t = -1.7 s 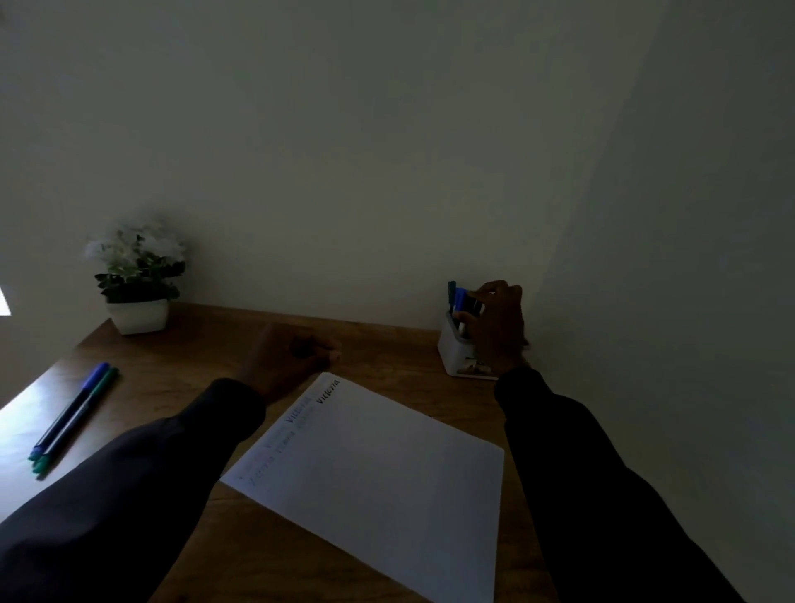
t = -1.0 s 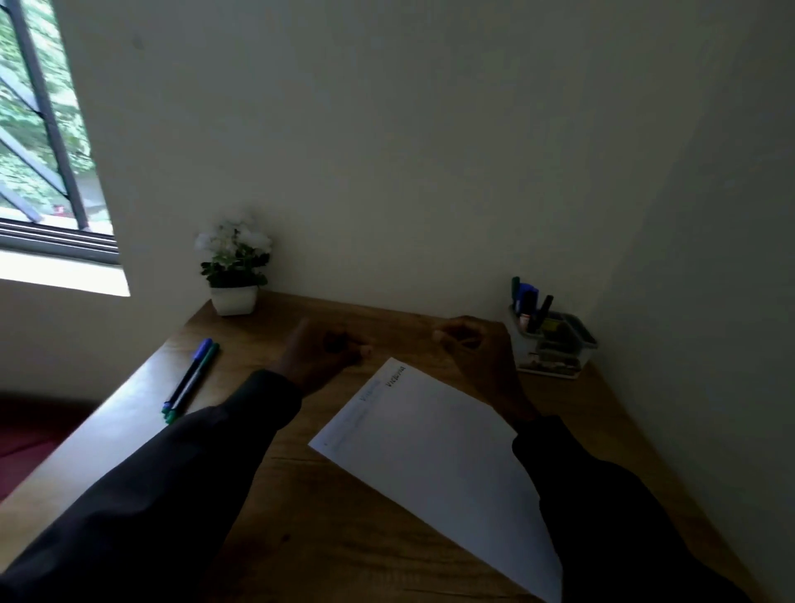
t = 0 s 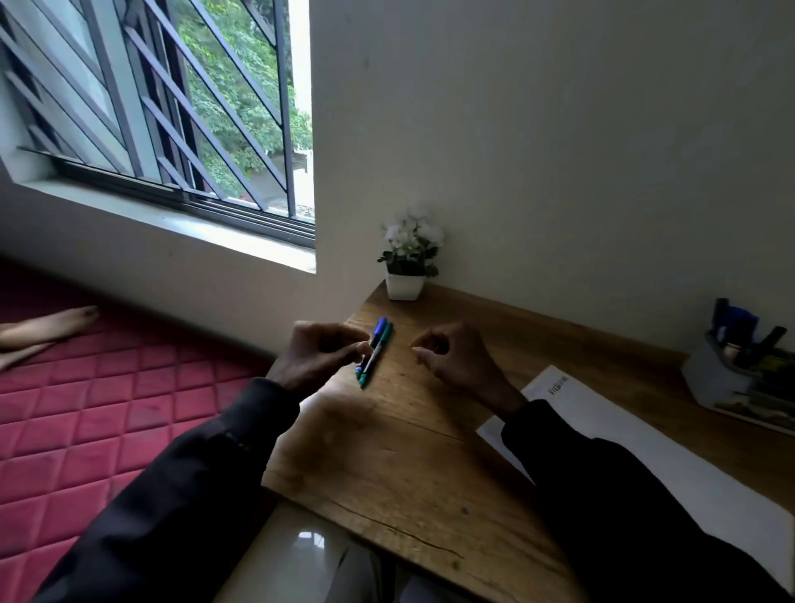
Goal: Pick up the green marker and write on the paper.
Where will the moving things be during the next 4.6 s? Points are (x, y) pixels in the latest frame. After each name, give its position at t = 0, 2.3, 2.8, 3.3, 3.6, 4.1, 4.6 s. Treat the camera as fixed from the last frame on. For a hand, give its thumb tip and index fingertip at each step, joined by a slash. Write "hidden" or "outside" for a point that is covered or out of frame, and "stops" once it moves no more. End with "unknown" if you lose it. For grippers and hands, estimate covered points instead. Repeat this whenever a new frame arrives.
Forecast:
green marker: (376, 354) (665, 354) (598, 422) (582, 446) stops
green marker cap: (386, 333) (512, 328) (496, 397) (495, 411) stops
left hand: (368, 347)/(369, 336) (525, 331)/(523, 338) (499, 396)/(509, 390) (496, 411)/(504, 401) stops
right hand: (414, 352)/(411, 346) (666, 344)/(628, 348) (557, 422)/(545, 425) (530, 436)/(532, 442) (526, 439)/(530, 446) (524, 444)/(528, 447) (526, 437)/(529, 444)

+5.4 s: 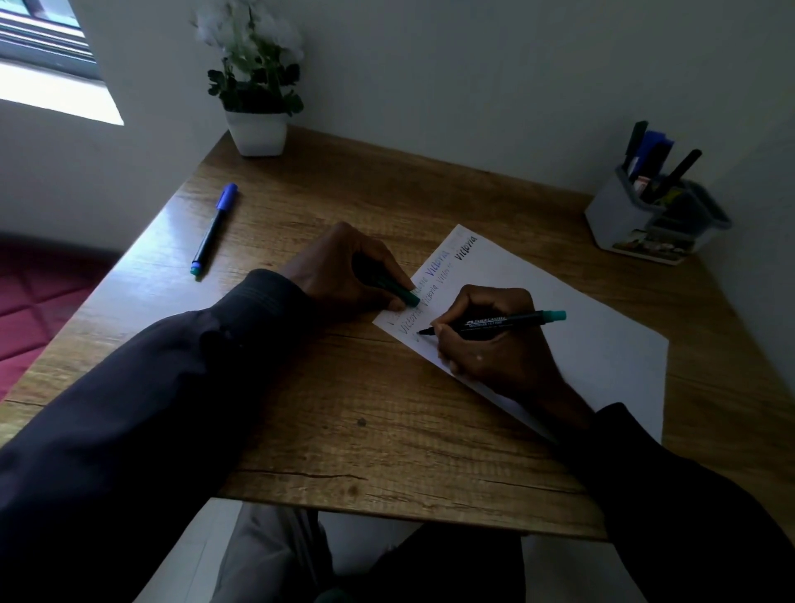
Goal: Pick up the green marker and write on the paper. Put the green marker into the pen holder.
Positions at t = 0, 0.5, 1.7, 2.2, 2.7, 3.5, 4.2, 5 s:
green marker: (493, 323) (493, 320) hidden hidden (497, 311) (524, 292) (590, 300) (667, 327)
green marker cap: (400, 292) (399, 293) (400, 293) (399, 292) (399, 291) (400, 292) (431, 272) (548, 286)
left hand: (395, 296)/(407, 282) (394, 297)/(407, 283) (395, 295)/(406, 281) (394, 296)/(406, 280) (395, 296)/(405, 282) (396, 297)/(406, 282) (421, 281)/(442, 270) (528, 282)/(544, 276)

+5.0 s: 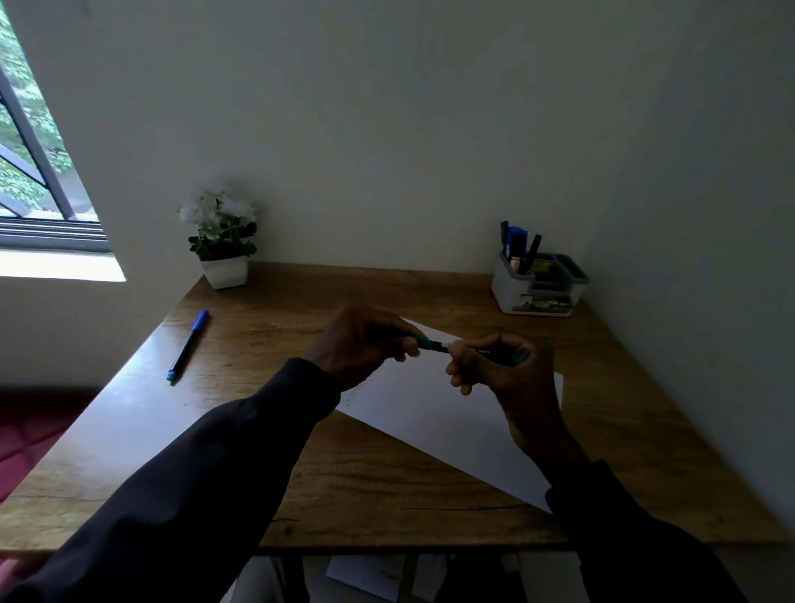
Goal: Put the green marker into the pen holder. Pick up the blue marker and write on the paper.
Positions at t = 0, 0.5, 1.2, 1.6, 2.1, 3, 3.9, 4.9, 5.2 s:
green marker: (481, 353) (453, 322) (544, 216) (532, 243) (531, 246) stops
green marker cap: (425, 343) (427, 312) (559, 187) (539, 224) hidden hidden hidden hidden hidden
blue marker: (188, 347) (188, 347) (188, 347) (188, 347) (188, 347) (188, 347) (188, 347) (301, 321) (349, 315)
blue marker cap: (200, 321) (200, 321) (200, 321) (200, 321) (200, 321) (200, 321) (200, 321) (273, 331) (313, 324)
left hand: (410, 342)/(421, 337) (421, 311)/(422, 302) (401, 289)/(405, 281) (385, 294)/(391, 287) (371, 294)/(373, 289) (308, 312)/(315, 306) (129, 350)/(135, 345) (244, 340)/(249, 329) (296, 334)/(301, 317)
right hand: (456, 349)/(456, 347) (447, 323)/(451, 318) (540, 215)/(558, 172) (526, 238)/(530, 217) (532, 230)/(535, 236) (414, 270)/(404, 287) (190, 334)/(214, 342) (284, 323)/(285, 316) (323, 296)/(312, 317)

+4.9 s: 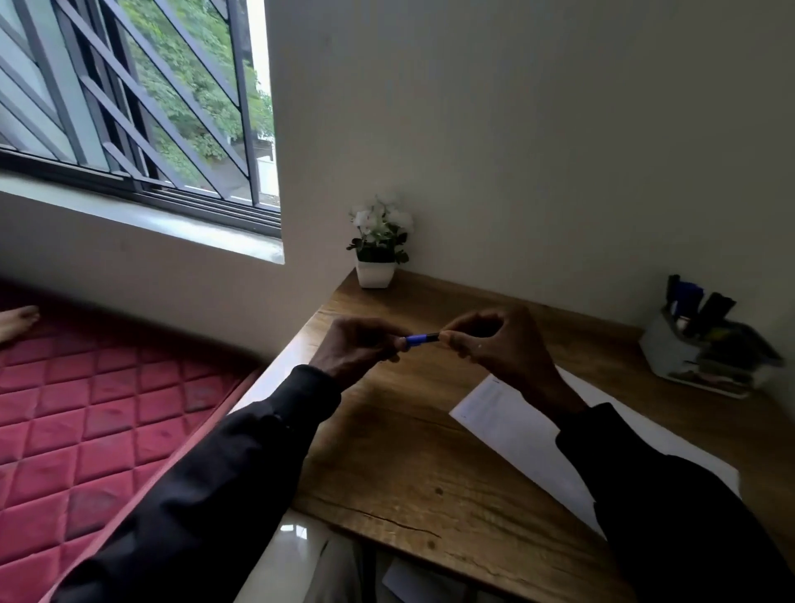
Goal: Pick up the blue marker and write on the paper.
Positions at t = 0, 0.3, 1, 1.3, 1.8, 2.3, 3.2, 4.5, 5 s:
blue marker: (450, 337) (501, 343) (561, 372) (551, 387) (558, 398) (558, 405) (557, 404) (564, 401) (564, 400)
blue marker cap: (416, 339) (456, 341) (453, 353) (464, 359) (468, 363) stops
left hand: (406, 346)/(408, 336) (455, 351)/(461, 336) (455, 356)/(457, 351) (469, 362)/(467, 353) (469, 362)/(473, 350) (483, 389)/(487, 381) (479, 383)/(475, 377) stops
right hand: (444, 338)/(445, 332) (491, 321)/(473, 339) (532, 373)/(521, 372) (517, 387)/(514, 388) (517, 394)/(520, 396) (513, 401)/(517, 404) (511, 399)/(515, 403) (515, 395)/(521, 400) (515, 394)/(521, 398)

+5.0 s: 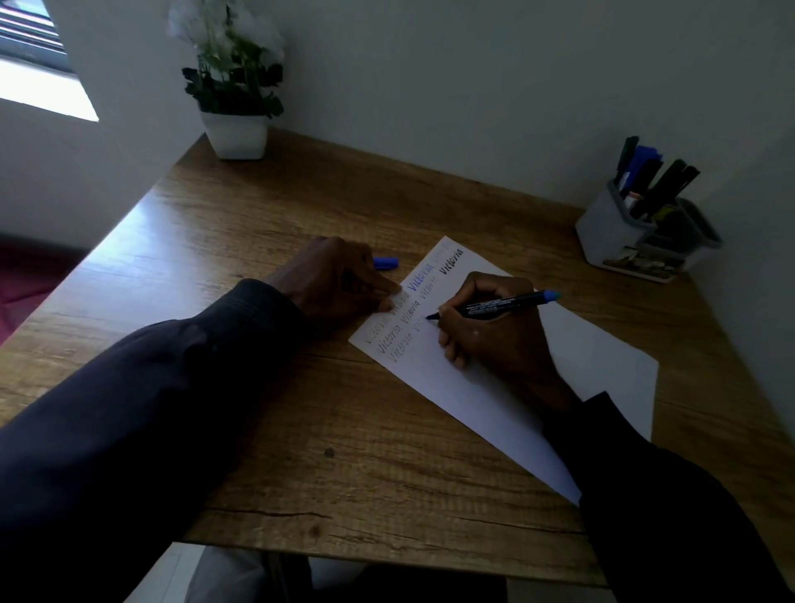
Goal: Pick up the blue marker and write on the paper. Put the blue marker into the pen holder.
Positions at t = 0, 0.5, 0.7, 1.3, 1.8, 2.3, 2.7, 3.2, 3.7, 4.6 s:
blue marker: (493, 306) (491, 290) (492, 293) (494, 293) (494, 291) (499, 290) (520, 272) (519, 263) (505, 265) (497, 270)
blue marker cap: (383, 264) (383, 264) (383, 264) (382, 264) (382, 264) (381, 264) (381, 264) (383, 263) (391, 250) (447, 260)
left hand: (387, 296)/(392, 285) (393, 297)/(399, 285) (392, 298)/(398, 286) (393, 296)/(395, 284) (393, 297)/(397, 284) (393, 296)/(396, 284) (392, 297)/(396, 287) (375, 259)/(372, 246) (369, 256)/(380, 242) (423, 258)/(431, 244)
right hand: (436, 306)/(442, 310) (438, 300)/(440, 296) (438, 303)/(441, 298) (438, 301)/(444, 297) (439, 298)/(444, 296) (441, 299)/(448, 298) (466, 272)/(467, 275) (497, 252)/(491, 256) (505, 263)/(493, 255) (494, 267)/(487, 266)

